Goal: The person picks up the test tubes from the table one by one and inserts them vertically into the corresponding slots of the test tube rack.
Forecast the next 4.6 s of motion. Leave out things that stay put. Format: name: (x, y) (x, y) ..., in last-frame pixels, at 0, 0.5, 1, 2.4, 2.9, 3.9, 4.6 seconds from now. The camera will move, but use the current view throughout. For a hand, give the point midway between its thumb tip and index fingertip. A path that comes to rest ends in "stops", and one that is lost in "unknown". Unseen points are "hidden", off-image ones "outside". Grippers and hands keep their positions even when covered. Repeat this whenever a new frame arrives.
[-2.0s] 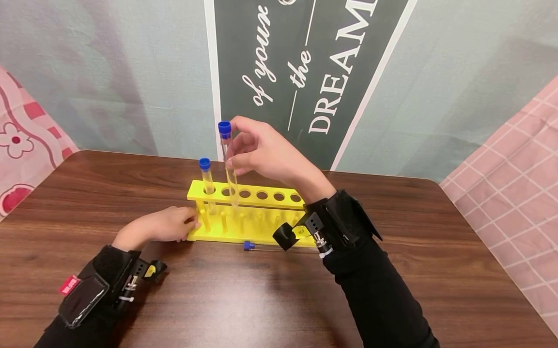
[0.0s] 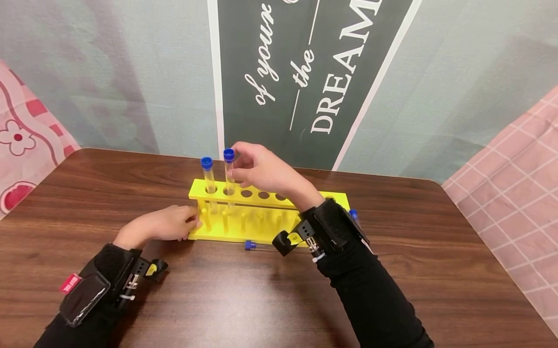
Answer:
right hand: (230, 171) (232, 177) (232, 180) (268, 216) (276, 233) (273, 249) (274, 249)

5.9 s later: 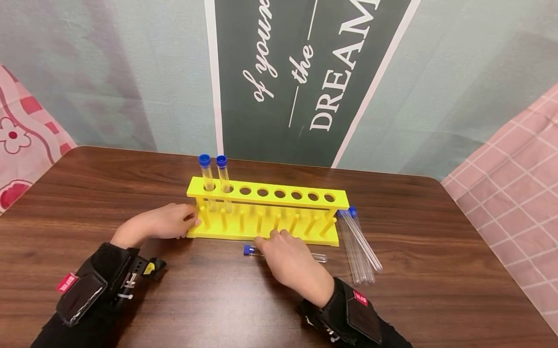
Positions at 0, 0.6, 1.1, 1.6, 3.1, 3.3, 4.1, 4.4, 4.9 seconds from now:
clear test tube with blue cap: (284, 254) (283, 254) (284, 256) (283, 256) (283, 247) (283, 243) (282, 236) stops
right hand: (269, 252) (268, 251) (269, 253) (271, 255) (277, 243) (279, 240) (283, 233) stops

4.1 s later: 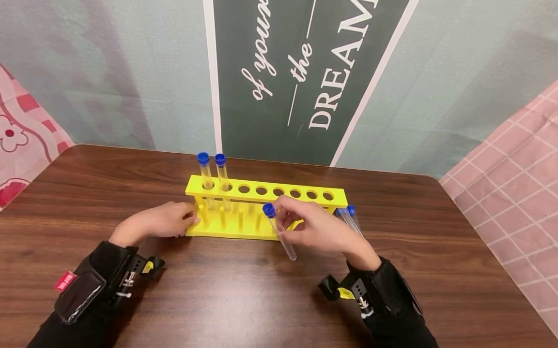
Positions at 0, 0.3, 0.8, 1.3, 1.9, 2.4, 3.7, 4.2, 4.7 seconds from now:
clear test tube with blue cap: (281, 234) (280, 232) (283, 230) (287, 230) (288, 229) (285, 230) (257, 212) (254, 204) (252, 195)
right hand: (282, 232) (282, 232) (285, 229) (290, 227) (291, 227) (288, 228) (260, 209) (256, 199) (256, 190)

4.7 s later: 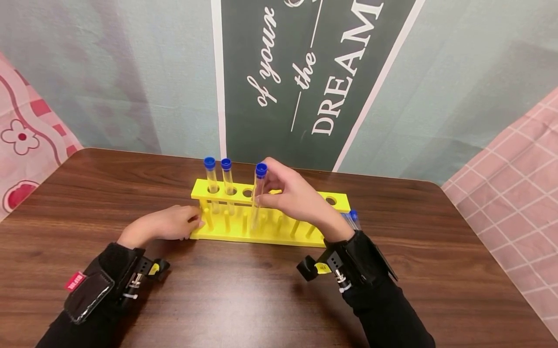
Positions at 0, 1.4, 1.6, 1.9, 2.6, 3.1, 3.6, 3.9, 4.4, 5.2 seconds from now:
clear test tube with blue cap: (257, 198) (252, 165) (251, 164) (251, 159) (252, 165) (252, 177) (251, 184) (251, 186) stops
right hand: (261, 193) (253, 157) (253, 155) (253, 149) (255, 158) (256, 170) (255, 180) (255, 182) (254, 183) (263, 181)

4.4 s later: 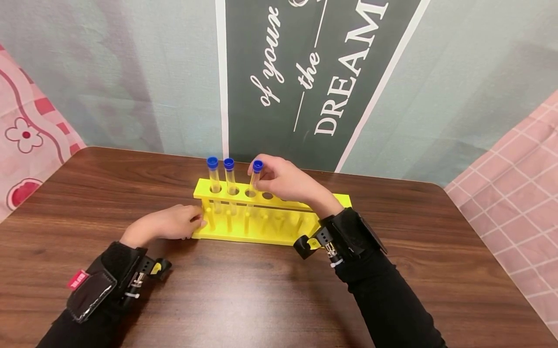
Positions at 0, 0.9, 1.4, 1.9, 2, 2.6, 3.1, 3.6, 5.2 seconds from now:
right hand: (256, 182) (265, 181) (286, 189) (319, 195) (331, 196) (355, 200) (363, 204) (360, 211) (349, 218)

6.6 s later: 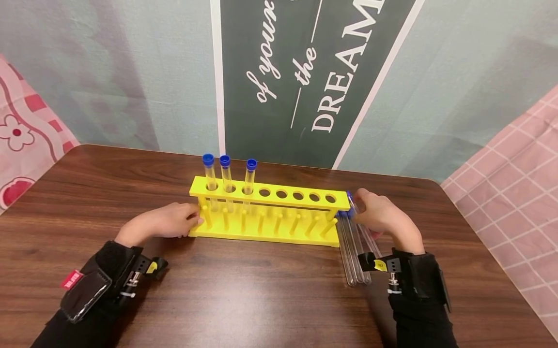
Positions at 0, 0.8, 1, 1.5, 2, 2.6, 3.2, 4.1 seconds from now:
clear test tube with blue cap: (365, 228) (370, 228) (366, 229) (344, 230) (316, 233) (291, 235) (282, 241) (281, 241)
right hand: (362, 211) (365, 206) (360, 207) (339, 210) (315, 220) (293, 228) (286, 237) (286, 240)

